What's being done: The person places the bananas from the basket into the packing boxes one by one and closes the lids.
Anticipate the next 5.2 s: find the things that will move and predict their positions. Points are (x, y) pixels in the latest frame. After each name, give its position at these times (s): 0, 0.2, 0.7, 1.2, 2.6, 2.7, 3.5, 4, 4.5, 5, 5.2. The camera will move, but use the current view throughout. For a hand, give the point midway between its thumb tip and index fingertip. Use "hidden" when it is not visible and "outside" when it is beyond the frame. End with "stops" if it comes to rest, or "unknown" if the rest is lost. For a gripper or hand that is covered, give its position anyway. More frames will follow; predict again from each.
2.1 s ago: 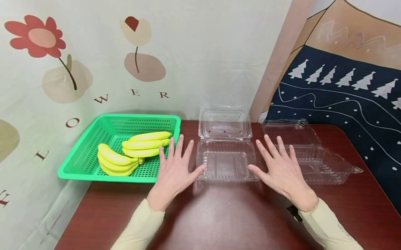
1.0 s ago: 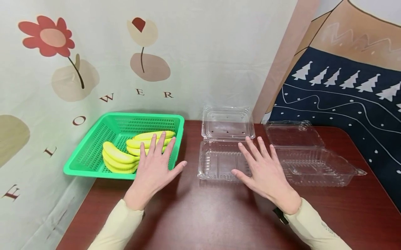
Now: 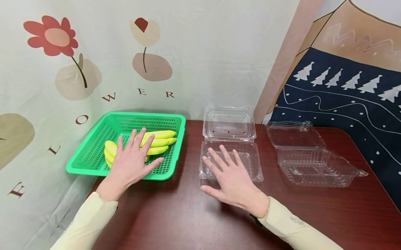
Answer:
bunch of yellow bananas: (155, 142) (155, 142) (155, 142) (155, 142) (153, 142) (153, 141) (150, 138) (149, 134) (154, 132) (163, 130) (168, 129)
left hand: (151, 148) (149, 148) (147, 145) (147, 144) (147, 146) (146, 146) (139, 142) (136, 139) (141, 138) (149, 136) (154, 137)

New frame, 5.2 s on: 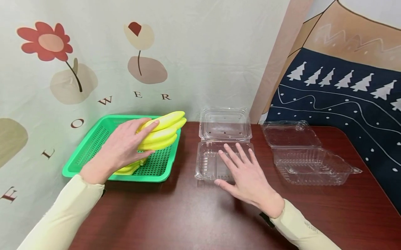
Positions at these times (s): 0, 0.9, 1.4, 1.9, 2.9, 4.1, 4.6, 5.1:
bunch of yellow bananas: (160, 131) (187, 135) (206, 142) (224, 149) (233, 157) (229, 160) (229, 164) (225, 164)
left hand: (149, 139) (177, 143) (197, 150) (216, 158) (227, 164) (225, 168) (225, 169) (222, 163)
right hand: (212, 166) (235, 157) (242, 158) (245, 161) (251, 169) (248, 172) (248, 172) (244, 164)

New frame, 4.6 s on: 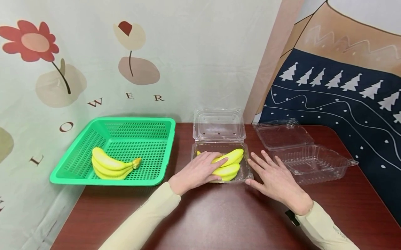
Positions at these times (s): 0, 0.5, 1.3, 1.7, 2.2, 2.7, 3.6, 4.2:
left hand: (219, 170) (217, 164) (197, 144) (191, 139) (187, 134) (186, 131) stops
right hand: (243, 173) (238, 165) (234, 147) (235, 140) (237, 134) (239, 131) (241, 128) unknown

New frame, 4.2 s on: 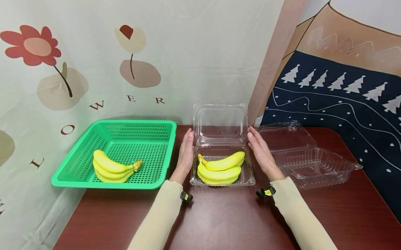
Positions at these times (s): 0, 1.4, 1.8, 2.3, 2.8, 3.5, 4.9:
clear plastic clamshell box: (221, 151) (222, 155) (222, 156) (222, 160) (222, 163) stops
left hand: (185, 131) (183, 136) (182, 139) (182, 141) (183, 145) (184, 148) (187, 154)

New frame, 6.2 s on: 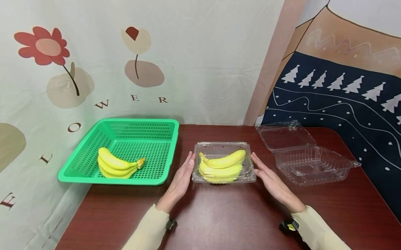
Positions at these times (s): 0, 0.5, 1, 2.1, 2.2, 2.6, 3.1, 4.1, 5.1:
left hand: (188, 157) (190, 163) (190, 167) (190, 167) (190, 167) (190, 167) (190, 168) (190, 167) (193, 161)

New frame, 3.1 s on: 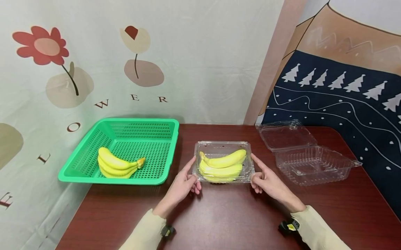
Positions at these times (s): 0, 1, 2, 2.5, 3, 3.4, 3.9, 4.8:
bunch of yellow bananas: (222, 166) (222, 166) (222, 166) (221, 165) (219, 161) (217, 158) stops
clear plastic clamshell box: (224, 162) (223, 162) (223, 162) (223, 161) (220, 158) (219, 154) stops
left hand: (191, 168) (190, 166) (194, 160) (193, 159) (190, 153) (189, 150) (189, 151) (193, 153)
right hand: (246, 167) (246, 166) (243, 166) (241, 165) (237, 161) (235, 157) stops

